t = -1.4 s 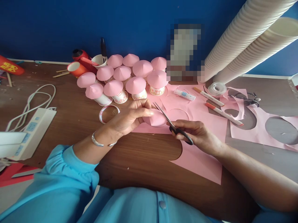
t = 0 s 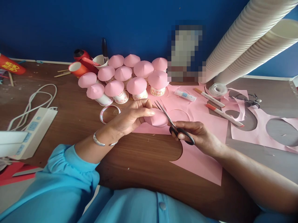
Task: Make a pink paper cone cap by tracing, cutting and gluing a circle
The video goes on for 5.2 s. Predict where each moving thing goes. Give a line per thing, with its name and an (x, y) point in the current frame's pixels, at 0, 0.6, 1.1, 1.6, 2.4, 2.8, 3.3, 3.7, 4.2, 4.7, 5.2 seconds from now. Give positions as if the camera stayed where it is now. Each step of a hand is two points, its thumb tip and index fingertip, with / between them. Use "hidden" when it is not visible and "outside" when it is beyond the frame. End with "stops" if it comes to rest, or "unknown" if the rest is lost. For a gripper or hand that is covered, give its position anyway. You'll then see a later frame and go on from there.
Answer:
black-handled scissors: (173, 126) (182, 121) (206, 122) stops
pink paper cone cap: (156, 118) (157, 117) (156, 119) (157, 125) (162, 132) (165, 128) (164, 129) (162, 130) (157, 128) (140, 123) (131, 116)
left hand: (158, 112)/(149, 113) (157, 111)/(148, 112) (155, 109)/(149, 111) (156, 113)/(148, 116) (160, 120)/(155, 124) (159, 116)/(157, 120) (162, 122)/(159, 124) (162, 124)/(157, 126) (150, 124)/(149, 126) (117, 122)/(119, 120) (110, 121)/(110, 122)
right hand: (174, 135)/(170, 137) (180, 128)/(175, 117) (217, 128)/(207, 122) unknown

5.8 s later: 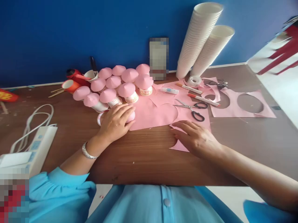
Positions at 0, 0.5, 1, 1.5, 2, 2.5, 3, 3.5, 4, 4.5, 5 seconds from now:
pink paper cone cap: (130, 115) (128, 117) (127, 116) (126, 115) (126, 115) (127, 115) (126, 113) (127, 114) (127, 113) (129, 116) (142, 113)
left hand: (132, 118)/(137, 108) (122, 119)/(125, 113) (122, 116)/(125, 116) (122, 117)/(125, 113) (120, 120)/(123, 116) (125, 117)/(127, 114) (118, 115)/(121, 111) (120, 116)/(122, 111) (122, 113)/(123, 114) (123, 113)/(123, 116) (129, 111)/(130, 106)
right hand: (179, 134)/(171, 132) (175, 132)/(168, 133) (163, 134)/(158, 135) (163, 138)/(161, 135) (163, 140)/(161, 135) (163, 141)/(163, 136) (162, 143)/(162, 135) (163, 139)/(161, 135) (164, 127)/(162, 133) (140, 120)/(134, 106) (152, 112)/(144, 111)

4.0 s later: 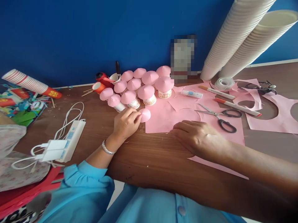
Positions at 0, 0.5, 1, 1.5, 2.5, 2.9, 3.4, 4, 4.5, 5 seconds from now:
pink paper cone cap: (144, 115) (147, 119) (161, 117) (161, 115) (168, 118) (164, 121) (155, 121) (155, 121) (154, 121) (147, 111)
glue tube: (192, 94) (192, 94) (192, 94) (192, 94) (192, 94) (189, 92) (178, 112) (176, 129) (179, 126) (192, 95)
left hand: (140, 115)/(140, 115) (141, 114)/(141, 117) (148, 114)/(149, 109) (159, 117)/(160, 114) (161, 116)/(165, 114) (158, 115)/(164, 116) (146, 115)/(154, 109) (149, 125)/(152, 117) (150, 122)/(153, 120) (142, 113)/(144, 114)
right hand: (184, 134)/(181, 141) (157, 123)/(152, 108) (171, 116)/(162, 114) (172, 119)/(170, 110) (191, 100)/(186, 101) (185, 94)/(184, 92) (175, 115)/(172, 113) (177, 132)/(173, 131) (179, 127)/(176, 127) (193, 96)/(189, 95)

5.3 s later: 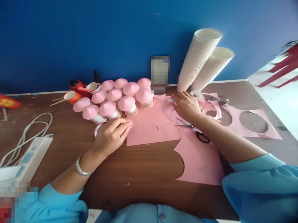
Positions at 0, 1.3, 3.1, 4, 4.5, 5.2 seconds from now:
white paper cup: hidden hidden hidden (134, 126) (143, 126) (145, 130)
left hand: (128, 125)/(130, 125) (165, 126)/(169, 122) unknown
right hand: (175, 101)/(172, 101) (189, 106)/(183, 105) unknown

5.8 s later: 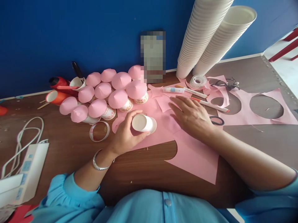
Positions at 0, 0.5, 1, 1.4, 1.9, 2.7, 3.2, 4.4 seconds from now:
white paper cup: (143, 124) (141, 121) (149, 124) stops
white marker with orange-brown end: (194, 93) (194, 93) (194, 93) (194, 93) (194, 93) (198, 81) (181, 103) (171, 147)
orange-brown marker cap: hidden hidden hidden hidden hidden (188, 78) (162, 100) (147, 158)
left hand: (147, 131)/(142, 113) (143, 128)/(139, 111) (152, 133)/(149, 112) (153, 136)/(147, 110) (150, 138)/(145, 108) (142, 129)/(139, 109) (143, 130)/(139, 109) (156, 156)/(150, 155)
right hand: (173, 114)/(166, 107) (171, 117)/(165, 111) (173, 118)/(171, 121) (199, 95)/(198, 97) (196, 90)/(196, 91) (206, 90)/(193, 78) (185, 104)/(176, 98) (167, 160)/(161, 153)

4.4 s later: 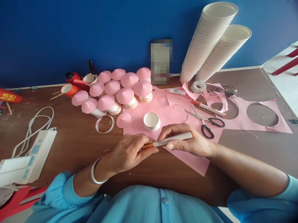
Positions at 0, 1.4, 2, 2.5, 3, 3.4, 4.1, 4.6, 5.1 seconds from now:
white paper cup: (152, 121) (152, 121) (170, 109) (174, 106) (177, 108) (170, 117) (161, 110) stops
white marker with orange-brown end: (170, 139) (172, 107) (172, 95) (187, 90) (180, 95) (180, 92) (190, 107) (184, 118) (185, 126)
orange-brown marker cap: (148, 146) (135, 125) (151, 118) (153, 114) (153, 114) hidden hidden hidden hidden
left hand: (156, 147)/(151, 145) (135, 125)/(136, 124) (151, 118)/(150, 119) (159, 164)/(181, 157) (217, 185)/(243, 188) (167, 112)/(173, 106) (158, 110)/(168, 108) (160, 107)/(166, 107) (162, 111)/(167, 105)
right hand: (166, 147)/(161, 143) (164, 122)/(164, 107) (165, 117)/(170, 93) (171, 113)/(180, 90) (172, 114)/(182, 89) (173, 119)/(175, 90) (196, 125)/(178, 112) (179, 125)/(177, 122) (176, 126)/(172, 125)

